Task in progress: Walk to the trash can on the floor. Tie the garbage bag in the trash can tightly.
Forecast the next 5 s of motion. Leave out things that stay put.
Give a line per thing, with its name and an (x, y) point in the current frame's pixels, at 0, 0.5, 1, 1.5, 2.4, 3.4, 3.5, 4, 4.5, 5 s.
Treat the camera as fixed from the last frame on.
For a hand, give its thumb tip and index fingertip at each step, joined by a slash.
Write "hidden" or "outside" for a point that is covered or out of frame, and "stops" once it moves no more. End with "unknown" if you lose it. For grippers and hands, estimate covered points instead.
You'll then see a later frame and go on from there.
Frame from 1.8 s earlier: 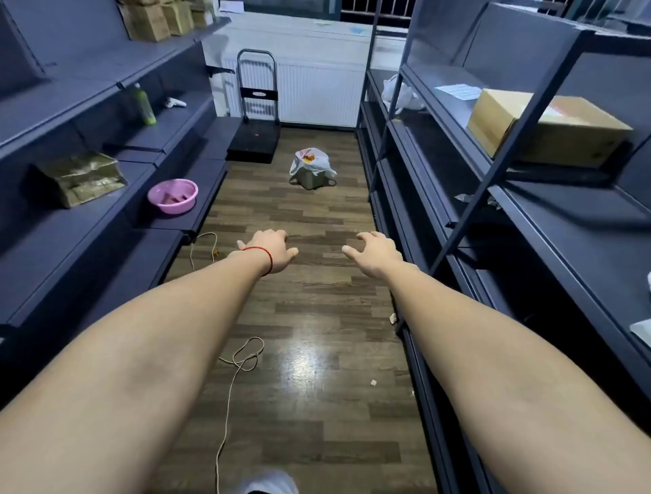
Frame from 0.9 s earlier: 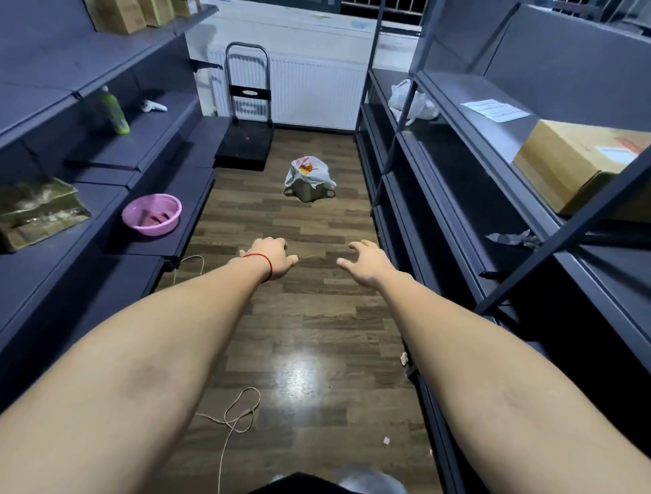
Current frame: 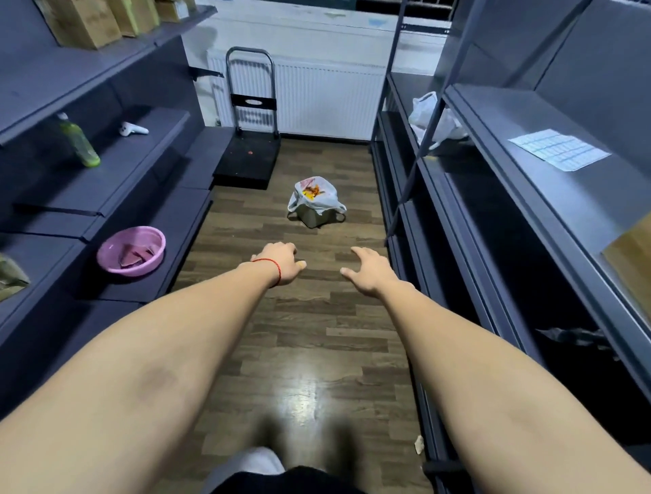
white plastic bag filled with orange peels: (315, 196) (315, 196) (315, 196) (315, 196) (315, 196) (315, 196) (315, 196) (315, 203) (316, 178) (317, 158)
left hand: (304, 262)/(291, 253) (299, 206)/(292, 201) (296, 169)/(290, 167) (310, 150)/(303, 151) (311, 117)/(306, 120) (297, 167)/(294, 168) (296, 179)/(294, 180) (294, 202)/(292, 203) (297, 177)/(295, 176) (310, 155)/(311, 155)
right hand: (340, 268)/(353, 247) (327, 208)/(340, 194) (319, 168)/(334, 163) (330, 149)/(340, 143) (329, 118)/(336, 116) (341, 167)/(341, 170) (341, 178)/(341, 181) (339, 212)/(340, 214) (339, 182)/(341, 177) (321, 161)/(320, 158)

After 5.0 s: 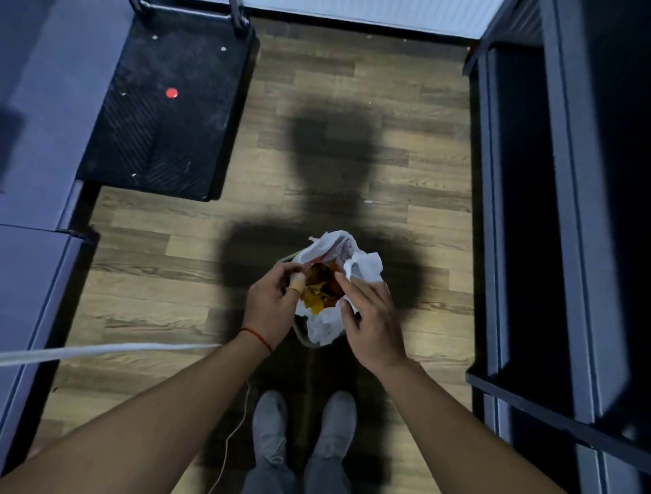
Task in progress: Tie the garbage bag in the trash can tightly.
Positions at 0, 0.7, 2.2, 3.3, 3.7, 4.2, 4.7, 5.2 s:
white plastic bag filled with orange peels: (330, 283) (326, 273) (326, 273) (316, 278) (318, 283) stops
left hand: (302, 275)/(307, 269) (301, 272)/(306, 252) (310, 290)/(318, 280) (302, 320)/(308, 306) (305, 292)/(303, 280) (305, 291)/(305, 277) (272, 285)/(261, 283) (254, 292)/(245, 286)
right hand: (342, 298)/(340, 271) (291, 322)/(297, 327) (327, 302)/(314, 295) (309, 304)/(310, 312) (314, 305)/(303, 301) (328, 273)/(322, 271) (384, 261)/(387, 246) (385, 271)/(380, 265)

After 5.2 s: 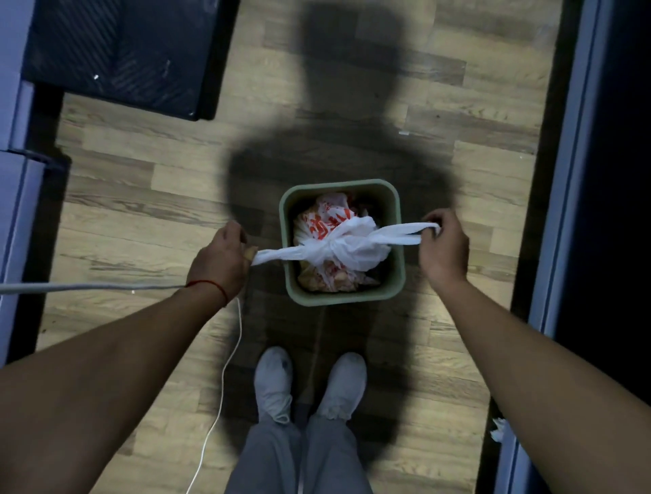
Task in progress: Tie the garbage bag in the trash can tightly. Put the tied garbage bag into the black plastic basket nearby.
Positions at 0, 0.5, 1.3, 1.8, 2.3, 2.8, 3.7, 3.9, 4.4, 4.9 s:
white plastic bag filled with orange peels: (339, 244) (342, 233) (322, 245) (322, 254) hidden hidden hidden hidden hidden hidden
left hand: (252, 249)/(241, 240) (336, 246)/(324, 237) (320, 256)/(318, 244) (262, 250)/(267, 226) unknown
right hand: (430, 232)/(423, 223) (343, 266)/(330, 265) (310, 256)/(316, 210) (334, 216)/(342, 155) unknown

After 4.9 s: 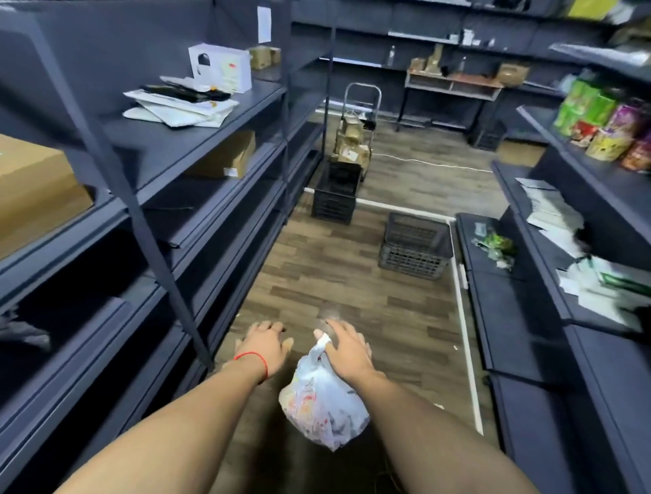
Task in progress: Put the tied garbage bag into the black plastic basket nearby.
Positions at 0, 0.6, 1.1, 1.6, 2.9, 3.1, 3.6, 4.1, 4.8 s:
white plastic bag filled with orange peels: (322, 400) (326, 311) (365, 260) (405, 216) (421, 190) (413, 205) (403, 221) (400, 226) (400, 226)
left hand: (290, 338)/(284, 329) (325, 252)/(324, 249) (366, 214)/(364, 212) (394, 182)/(390, 182) (417, 167)/(413, 169) (411, 183)/(406, 187) (396, 202)/(392, 202) (395, 165)/(390, 168) (358, 158)/(348, 161)
right hand: (319, 331)/(327, 318) (348, 265)/(357, 255) (380, 221)/(387, 215) (412, 183)/(417, 183) (431, 176)/(430, 175) (420, 194)/(422, 191) (410, 211)/(410, 208) (409, 162)/(410, 163) (363, 147)/(353, 146)

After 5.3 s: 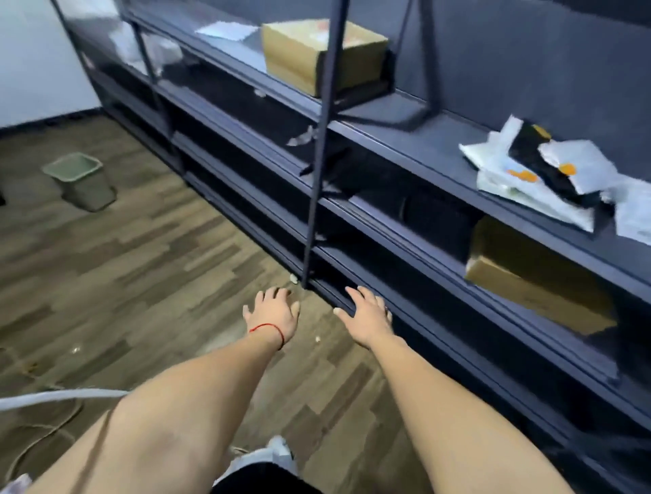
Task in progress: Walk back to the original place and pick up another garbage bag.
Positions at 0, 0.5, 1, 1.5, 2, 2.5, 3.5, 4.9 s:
left hand: (297, 302)/(289, 294) (230, 236)/(222, 233) (199, 182)/(188, 184) (143, 158)/(135, 161) (95, 135)/(88, 137) (60, 104)/(52, 106) (8, 70)/(5, 73) (97, 42)/(101, 41)
right hand: (336, 307)/(348, 288) (258, 234)/(263, 219) (217, 182)/(213, 170) (157, 156)/(156, 147) (110, 130)/(112, 122) (79, 104)/(84, 102) (23, 70)/(27, 68) (134, 47)/(140, 42)

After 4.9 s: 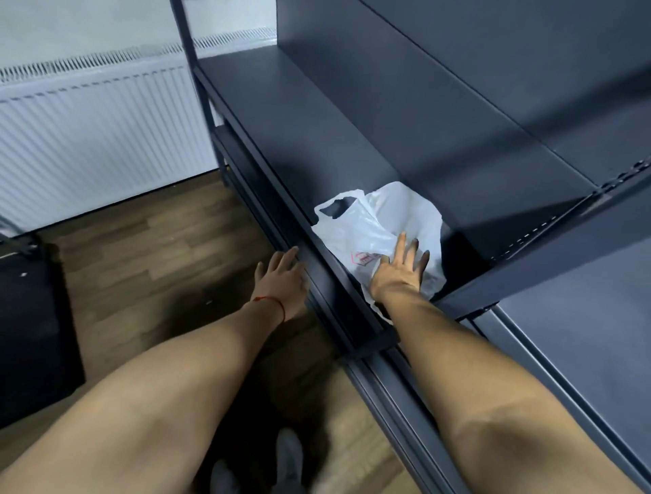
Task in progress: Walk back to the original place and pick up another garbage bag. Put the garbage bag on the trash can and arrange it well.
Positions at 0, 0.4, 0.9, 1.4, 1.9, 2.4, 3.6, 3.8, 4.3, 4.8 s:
empty white plastic bag with yellow and red print: (381, 239) (336, 242) (205, 380) (158, 412) (191, 402) (193, 388) (189, 386) (191, 382) (197, 383) (189, 386)
left hand: (305, 280)/(307, 259) (297, 271)/(286, 224) (149, 359)/(157, 335) (101, 421)/(114, 404) (154, 404)/(153, 401) (155, 393)/(142, 384) (144, 386)/(142, 380) (147, 386)/(134, 378) (142, 378)/(142, 377) (177, 411)/(163, 399)
right hand: (381, 281)/(387, 251) (323, 271)/(319, 251) (183, 346)/(167, 330) (178, 385)/(153, 353) (210, 372)/(184, 356) (201, 361)/(193, 344) (198, 349)/(203, 342) (199, 342)/(201, 337) (206, 340)/(215, 340) (223, 363)/(222, 354)

